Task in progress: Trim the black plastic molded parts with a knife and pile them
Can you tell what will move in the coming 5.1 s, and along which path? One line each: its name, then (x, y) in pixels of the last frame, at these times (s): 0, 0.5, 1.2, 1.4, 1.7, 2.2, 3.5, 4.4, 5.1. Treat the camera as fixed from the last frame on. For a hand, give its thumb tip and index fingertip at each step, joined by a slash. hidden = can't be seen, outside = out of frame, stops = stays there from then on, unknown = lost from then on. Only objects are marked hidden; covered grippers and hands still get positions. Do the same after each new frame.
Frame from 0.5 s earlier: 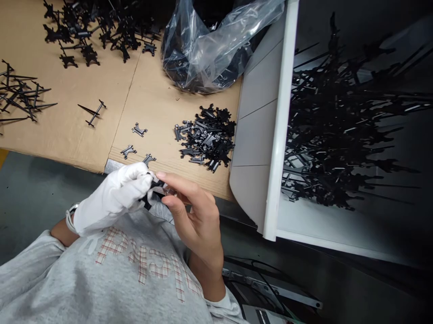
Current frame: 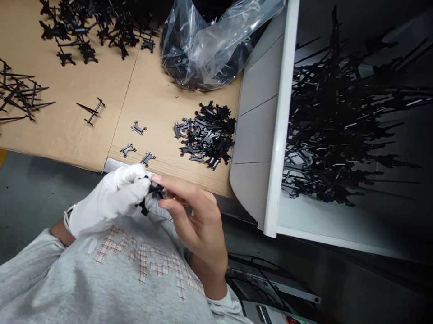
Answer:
metal utility knife: (170, 196) (160, 207) (180, 158) (147, 128) (155, 130) (163, 166) (156, 200) (157, 158) (180, 184)
small black plastic part: (150, 194) (149, 184) (130, 147) (131, 146) (127, 143) (127, 143) (127, 143) hidden hidden
small black plastic part: (139, 128) (139, 128) (139, 128) (139, 128) (139, 126) (140, 164) (142, 179) (135, 146) (130, 144)
small black plastic part: (148, 158) (148, 158) (148, 158) (148, 158) (148, 158) (148, 158) (148, 158) (148, 157) (156, 178)
left hand: (155, 178)/(146, 198) (163, 166)/(134, 183) (132, 151)/(129, 160) (132, 143)/(127, 145) (131, 133)/(130, 135) (142, 154)/(142, 172) (142, 161)/(133, 182) (132, 142)/(129, 140) (166, 170)/(164, 187)
right hand: (156, 199)/(145, 177) (149, 214)/(138, 199) (160, 155)/(161, 149) (144, 136)/(144, 127) (144, 135)/(147, 130) (164, 171)/(149, 149) (151, 205)/(136, 192) (149, 164)/(150, 155) (166, 202)/(155, 162)

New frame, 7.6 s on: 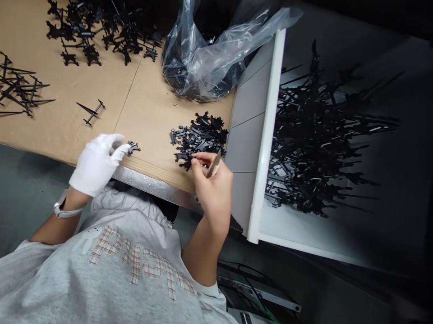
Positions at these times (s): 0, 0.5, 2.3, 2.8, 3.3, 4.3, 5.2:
metal utility knife: (212, 169) (209, 163) (168, 195) (168, 198) (179, 201) (188, 190) (198, 189)
small black plastic part: (133, 148) (133, 146) hidden hidden (161, 186) (159, 183) (168, 180)
right hand: (192, 159)/(190, 158) (187, 151)/(188, 149) (157, 202)/(159, 163) (157, 204)/(154, 169) (162, 207)/(158, 169) (171, 186)/(159, 171) (177, 173)/(171, 167)

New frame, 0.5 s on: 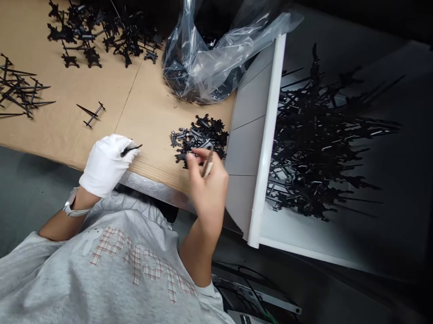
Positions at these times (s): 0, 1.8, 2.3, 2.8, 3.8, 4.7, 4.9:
metal utility knife: (208, 166) (166, 199) (166, 202) (177, 205) (186, 194) (196, 192) (225, 159)
small black plastic part: (131, 148) hidden hidden (159, 190) (157, 188) (166, 184) (214, 155)
right hand: (186, 154)/(186, 151) (155, 206)/(157, 167) (155, 208)/(152, 173) (160, 211)/(156, 174) (169, 190)/(157, 175) (175, 177)/(169, 170) (210, 152)/(206, 150)

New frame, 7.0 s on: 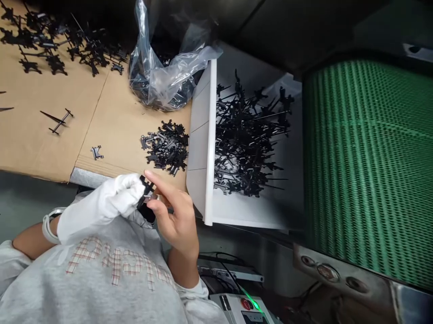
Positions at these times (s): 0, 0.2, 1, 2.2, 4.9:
metal utility knife: (155, 197) (154, 200) (165, 201) (183, 153) (157, 194)
small black plastic part: (97, 153) (97, 153) (97, 153) (101, 152) (129, 190)
right hand: (147, 203)/(139, 171) (145, 207)/(138, 172) (145, 225)/(131, 181) (177, 151)/(175, 144) (127, 202)/(128, 181)

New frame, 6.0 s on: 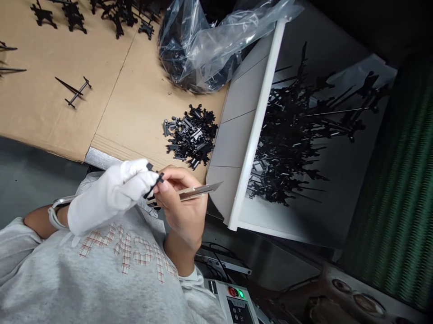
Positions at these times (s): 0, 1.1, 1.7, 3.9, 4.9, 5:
metal utility knife: (188, 193) (194, 193) (176, 196) (211, 143) (216, 164) (214, 165)
small black plastic part: (154, 180) (161, 187) (161, 186) hidden hidden hidden
bare black plastic runner: (76, 92) (76, 92) (76, 92) outside hidden hidden
left hand: (152, 173)/(142, 187) (151, 175)/(146, 191) (158, 180)/(144, 195) (28, 60)/(44, 79) (82, 3)/(57, 3) (77, 8)/(57, 12)
right hand: (155, 182)/(151, 178) (171, 173)/(167, 178) (179, 203)/(167, 167) (196, 134)/(201, 130) (202, 152)/(205, 141) (202, 153)/(204, 143)

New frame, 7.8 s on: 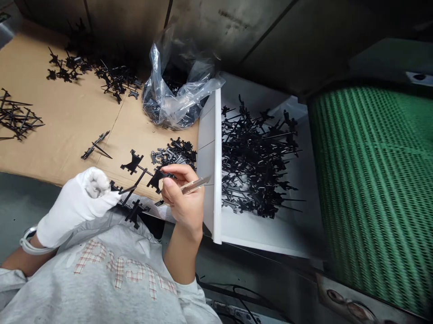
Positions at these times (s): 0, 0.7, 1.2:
metal utility knife: (185, 189) (176, 192) (163, 196)
right hand: (162, 176)/(161, 171) (163, 174)/(162, 166) (144, 180)/(149, 187)

